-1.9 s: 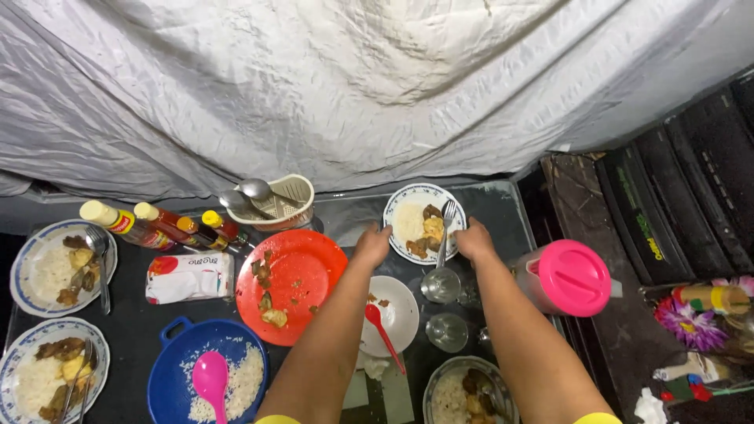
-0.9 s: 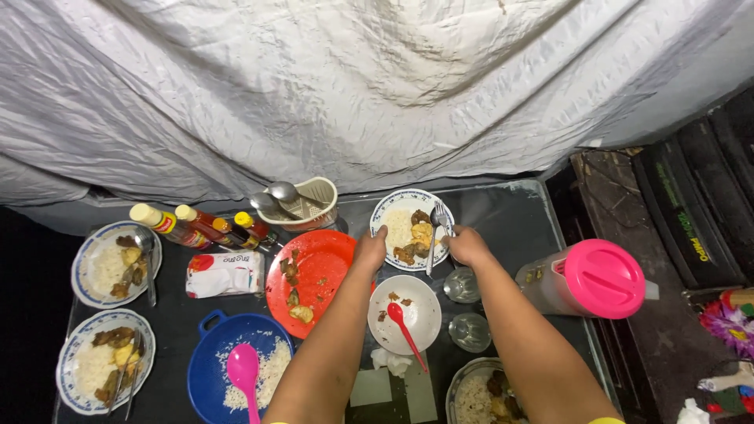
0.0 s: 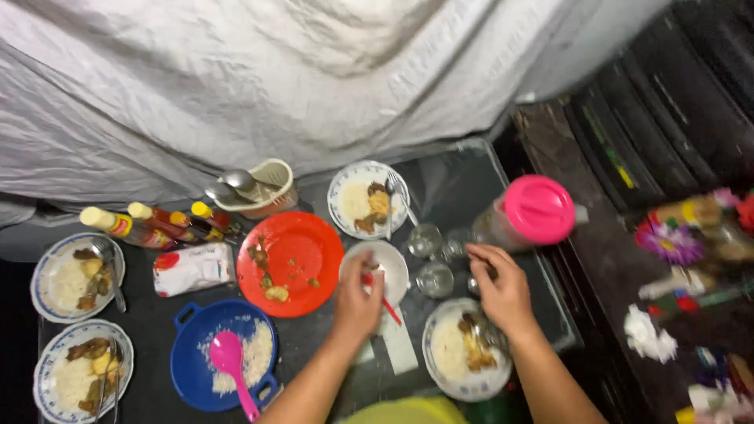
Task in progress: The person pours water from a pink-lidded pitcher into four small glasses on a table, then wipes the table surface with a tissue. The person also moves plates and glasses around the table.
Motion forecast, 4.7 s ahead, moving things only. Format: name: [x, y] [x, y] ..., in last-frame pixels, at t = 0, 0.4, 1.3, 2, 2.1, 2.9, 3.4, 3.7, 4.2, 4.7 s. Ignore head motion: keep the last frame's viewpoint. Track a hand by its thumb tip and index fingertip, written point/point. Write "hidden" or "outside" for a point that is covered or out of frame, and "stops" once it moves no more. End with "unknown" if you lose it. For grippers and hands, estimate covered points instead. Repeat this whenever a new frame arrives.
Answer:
blue-patterned plate of rice with spoon: [467, 349] [465, 346] [469, 369] [429, 260] [428, 241] [432, 164] [440, 175] [445, 178] [443, 179] [446, 170]
left hand: [381, 272]/[373, 255] [425, 357]/[409, 333] [422, 367]/[433, 357] [375, 264]/[382, 252] [374, 241]/[381, 231] [394, 143]/[403, 139] [418, 155]/[418, 146] [426, 155]/[427, 147] [424, 156]/[424, 149] [410, 142]/[412, 132]
right hand: [475, 257]/[469, 244] [529, 365]/[531, 348] [523, 372]/[514, 362] [485, 257]/[480, 247] [479, 240]/[478, 228] [454, 182]/[476, 179] [452, 196]/[474, 195] [458, 199]/[480, 199] [457, 198]/[476, 199] [448, 185]/[468, 184]

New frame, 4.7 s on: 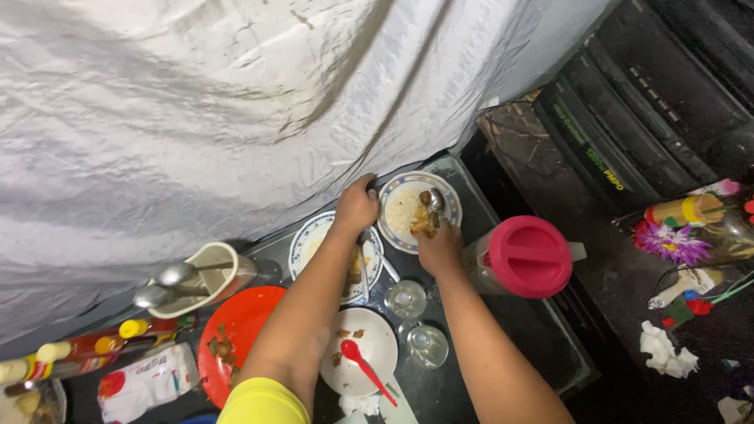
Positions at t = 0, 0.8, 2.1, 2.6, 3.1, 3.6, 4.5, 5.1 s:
small clear glass: [405, 299] [405, 299] [405, 299] [405, 299] [405, 299] [408, 298] [429, 314] [425, 319]
small clear glass: [428, 345] [428, 345] [440, 347] [449, 361] stops
small clear glass: [441, 293] [441, 293] [441, 293] [441, 293] [441, 293] [440, 297] [458, 308] [463, 311]
small clear glass: hidden hidden [487, 345] [490, 359] stops
left hand: [371, 190]/[372, 174] [353, 300]/[356, 282] [455, 379]/[427, 338] [469, 395]/[438, 352] [412, 341]/[387, 310] [423, 325]/[394, 286] [432, 344]/[417, 305] [411, 338]/[406, 305]
right hand: [424, 235]/[446, 225] [389, 260]/[389, 264] [476, 368]/[492, 323] [483, 385]/[490, 332] [465, 341]/[458, 299] [444, 315]/[434, 278] [470, 326]/[447, 290] [441, 298]/[438, 281]

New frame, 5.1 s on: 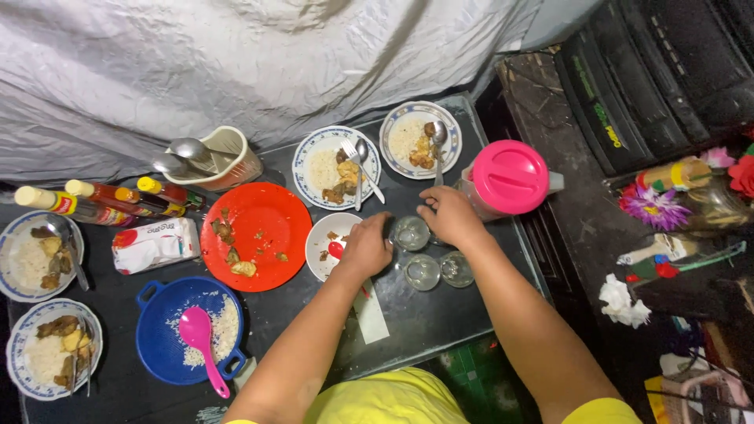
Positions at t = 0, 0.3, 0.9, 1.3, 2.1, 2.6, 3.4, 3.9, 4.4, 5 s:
left hand: [389, 243]/[390, 215] [345, 211]/[350, 194] [344, 211]/[353, 194] [341, 210]/[351, 191] [358, 205]/[354, 199] [345, 211]/[352, 193] [394, 221]/[395, 207] [399, 225]/[398, 222] stops
right hand: [422, 209]/[422, 197] [385, 186]/[388, 183] [382, 197]/[384, 192] [369, 205]/[368, 199] [362, 209]/[364, 205] [367, 196]/[371, 195] [543, 220]/[536, 209] [511, 245]/[496, 243] [485, 267]/[467, 268] [534, 224]/[519, 219]

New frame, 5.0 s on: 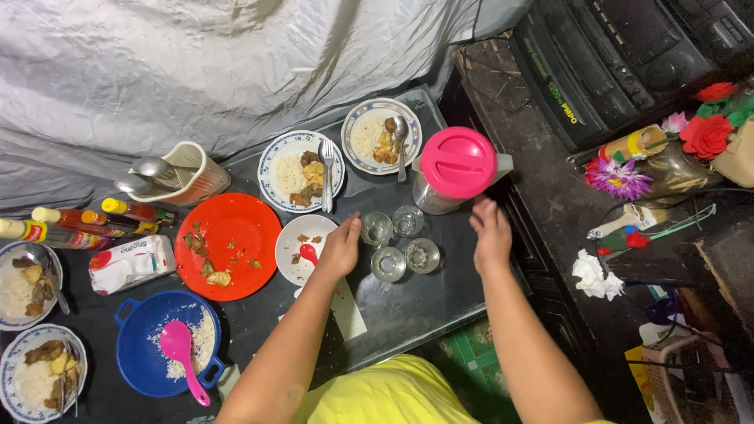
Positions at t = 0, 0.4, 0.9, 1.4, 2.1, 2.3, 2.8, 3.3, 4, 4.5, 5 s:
pink-lidded pitcher: [454, 170] [455, 168] [459, 167] [451, 180] [434, 195] stops
left hand: [354, 218]/[359, 215] [348, 222]/[356, 214] [339, 243]/[346, 229] [359, 272]/[353, 247] [362, 311]/[353, 280] [362, 312]/[354, 282] [364, 312]/[355, 280] [363, 313]/[354, 281] [361, 307]/[353, 278] [361, 306]/[353, 277] [367, 304]/[356, 270]
right hand: [494, 202]/[483, 199] [507, 166]/[487, 152] [510, 150]/[498, 125] [487, 160]/[486, 122] [446, 178]/[454, 134] [440, 182]/[448, 136] [432, 186]/[444, 138] stops

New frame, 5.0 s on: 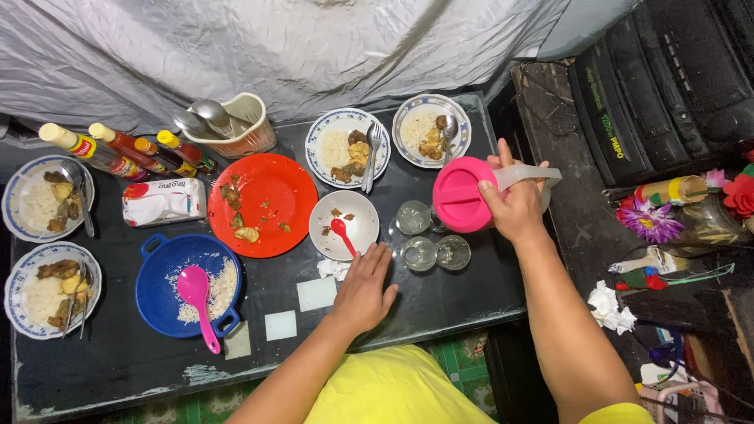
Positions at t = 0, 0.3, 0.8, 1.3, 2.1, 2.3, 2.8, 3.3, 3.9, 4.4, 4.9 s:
pink-lidded pitcher: [485, 194] [484, 196] [487, 195] [487, 193] [489, 183] [489, 186] [492, 214] [489, 232] stops
right hand: [479, 184]/[502, 142] [480, 186]/[503, 144] [482, 185]/[505, 143] [482, 182]/[506, 140] [514, 167]/[527, 132] [514, 171]/[528, 134] [511, 202]/[523, 163] [491, 223]/[511, 180] [485, 230]/[509, 183] stops

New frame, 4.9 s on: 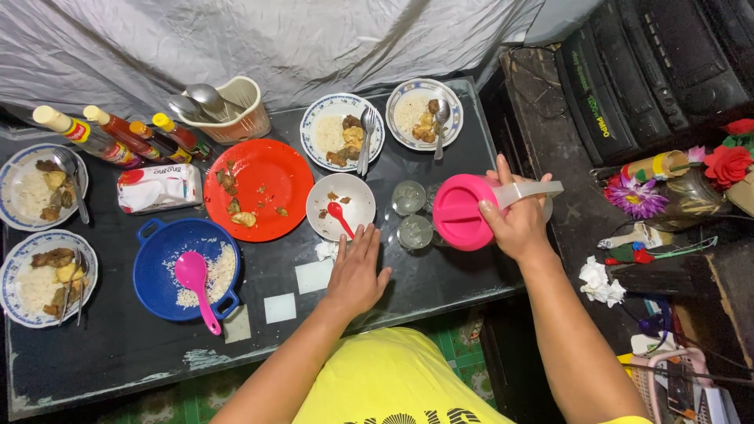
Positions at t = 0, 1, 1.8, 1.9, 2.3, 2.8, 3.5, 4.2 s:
pink-lidded pitcher: [485, 210] [487, 208] [490, 205] [491, 205] [487, 207] [491, 203] [514, 177] [509, 177]
right hand: [479, 203]/[500, 159] [479, 201]/[501, 155] [482, 199]/[504, 152] [482, 199]/[504, 153] [491, 197]/[508, 156] [517, 192]/[525, 159] [542, 167]/[555, 130] [514, 167]/[539, 130]

